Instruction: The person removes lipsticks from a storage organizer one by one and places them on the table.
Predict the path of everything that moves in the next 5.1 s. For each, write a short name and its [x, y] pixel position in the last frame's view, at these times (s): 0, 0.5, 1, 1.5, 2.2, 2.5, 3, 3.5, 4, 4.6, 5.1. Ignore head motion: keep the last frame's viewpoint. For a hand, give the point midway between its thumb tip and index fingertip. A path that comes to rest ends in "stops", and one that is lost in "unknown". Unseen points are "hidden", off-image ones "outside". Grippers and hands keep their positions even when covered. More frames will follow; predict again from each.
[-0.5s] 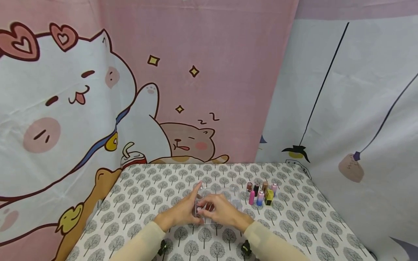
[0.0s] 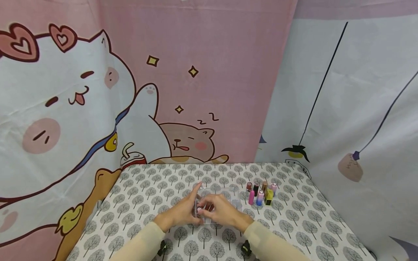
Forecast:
small dark reddish-brown lipstick: [199, 212] [200, 210] [202, 205] [208, 200] [219, 196] [226, 194] [238, 189] [250, 185] [260, 181] [272, 180] [280, 182]
right hand: [202, 212] [203, 209] [205, 204] [211, 199] [223, 195] [230, 193] [242, 187] [254, 184] [265, 180] [277, 178] [286, 179]

